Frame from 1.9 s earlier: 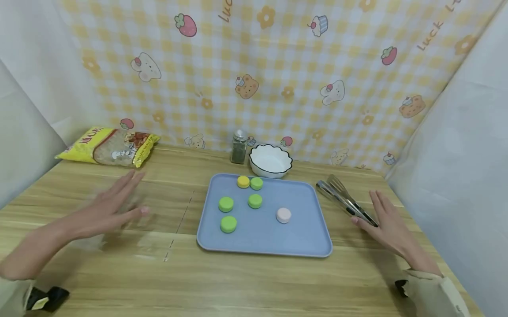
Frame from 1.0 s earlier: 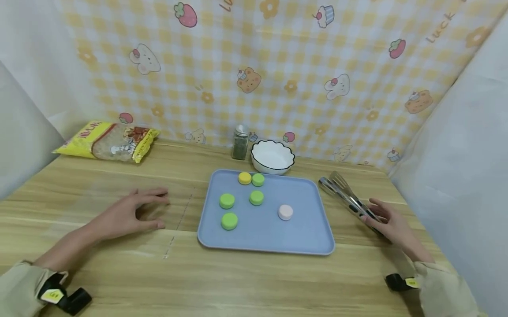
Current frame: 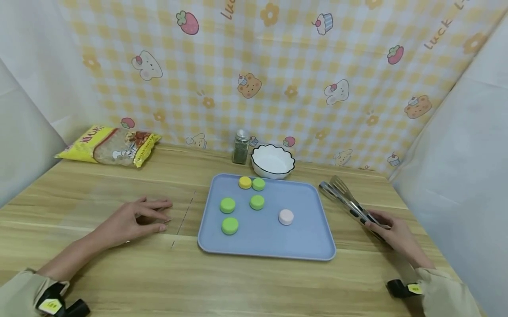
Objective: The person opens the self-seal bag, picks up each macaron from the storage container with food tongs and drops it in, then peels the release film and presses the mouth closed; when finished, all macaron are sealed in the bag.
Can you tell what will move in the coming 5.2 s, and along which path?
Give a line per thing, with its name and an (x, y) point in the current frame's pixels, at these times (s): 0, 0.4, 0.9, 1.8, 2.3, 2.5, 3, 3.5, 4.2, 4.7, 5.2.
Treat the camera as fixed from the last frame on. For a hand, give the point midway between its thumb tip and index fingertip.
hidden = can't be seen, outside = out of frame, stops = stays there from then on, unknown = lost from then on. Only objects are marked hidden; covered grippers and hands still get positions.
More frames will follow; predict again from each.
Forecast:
metal food tongs: (349, 203) (349, 203) (351, 196) (332, 224) (328, 216) (321, 215) (252, 215) (219, 210) (186, 209) (162, 210) (157, 208)
clear self-seal bag: (128, 219) (128, 217) (131, 214) (131, 212) (130, 212) (128, 213) (128, 212) (128, 211) stops
pink macaron: (286, 217) (286, 217) (286, 217) (286, 217) (287, 205) (278, 203) (212, 212) (184, 211) hidden hidden hidden
left hand: (162, 225) (163, 219) (161, 217) (159, 214) (158, 212) (158, 211) (156, 212) (156, 212) (156, 205) (151, 202) (151, 201)
right hand: (366, 217) (366, 219) (369, 212) (352, 233) (348, 227) (340, 225) (274, 220) (238, 216) (200, 215) (175, 212) (168, 210)

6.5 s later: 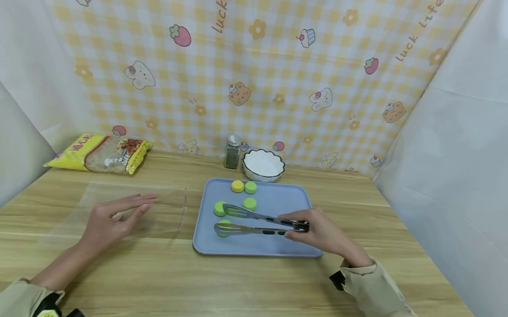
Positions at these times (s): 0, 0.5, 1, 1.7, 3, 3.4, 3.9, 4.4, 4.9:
metal food tongs: (260, 224) (263, 227) (263, 228) (260, 214) (196, 211) (180, 207) (169, 203) (164, 207) (206, 206)
green macaron: (224, 228) (224, 228) (224, 228) (221, 212) (160, 215) (146, 210) (140, 210) (134, 211) (127, 211)
right hand: (278, 229) (280, 231) (279, 233) (275, 219) (212, 212) (195, 210) (181, 206) (177, 210) (221, 211)

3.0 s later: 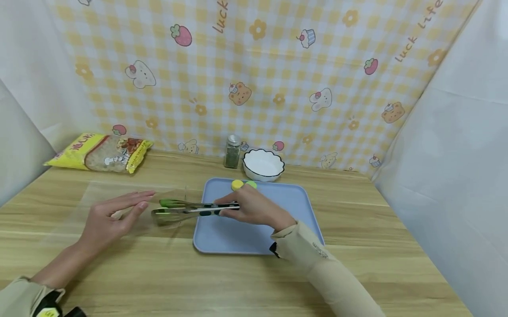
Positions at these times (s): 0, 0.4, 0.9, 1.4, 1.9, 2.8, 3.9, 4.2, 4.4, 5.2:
metal food tongs: (197, 210) (181, 206) (170, 202) (164, 206) (207, 205) (281, 198) (284, 203) (286, 200) (283, 195) (220, 202)
green macaron: (161, 214) (147, 209) (142, 209) (136, 209) (130, 209) stops
green macaron: (250, 203) (250, 203) (250, 203) (250, 203) (250, 203) (250, 203) (251, 205) (252, 202) (249, 193) (186, 207)
right hand: (213, 211) (196, 209) (181, 205) (178, 209) (222, 210) (296, 204) (298, 207) (300, 205) (299, 200) (237, 204)

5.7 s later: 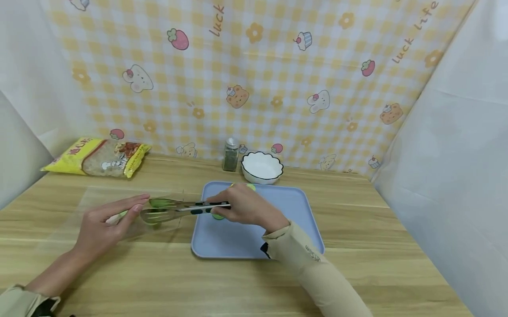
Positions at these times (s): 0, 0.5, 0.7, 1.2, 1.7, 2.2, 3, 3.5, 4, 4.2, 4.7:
metal food tongs: (187, 209) (165, 215) (161, 219) (159, 219) (204, 206) (257, 190) (276, 190) (278, 190) (278, 191) (278, 190) (282, 189)
green macaron: (153, 217) (131, 226) (125, 232) (123, 236) stops
right hand: (204, 209) (180, 216) (176, 218) (176, 219) (222, 210) (271, 196) (291, 195) (292, 194) (292, 195) (292, 196) (296, 194)

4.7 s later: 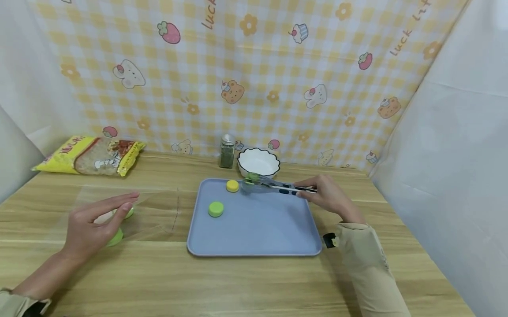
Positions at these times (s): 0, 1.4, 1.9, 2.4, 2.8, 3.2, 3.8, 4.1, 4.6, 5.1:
metal food tongs: (278, 186) (202, 205) (184, 210) (170, 212) (166, 214) (172, 212) (236, 194) (254, 184) (260, 184) (260, 185)
green macaron: (250, 182) (163, 212) (146, 218) (130, 224) stops
right hand: (293, 191) (219, 205) (200, 209) (187, 211) (183, 213) (190, 212) (252, 198) (268, 190) stops

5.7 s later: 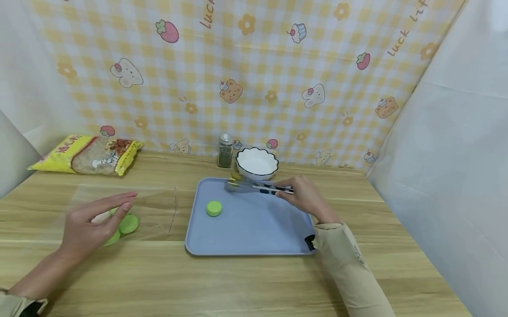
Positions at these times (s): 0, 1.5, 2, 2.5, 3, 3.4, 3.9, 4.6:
metal food tongs: (259, 185) (205, 203) (185, 207) (177, 205) (174, 204) (185, 201) (243, 195) (251, 208)
yellow macaron: (233, 183) (168, 208) (150, 213) (145, 210) stops
right hand: (271, 190) (223, 204) (202, 206) (191, 204) (189, 204) (203, 202) (258, 198) (265, 211)

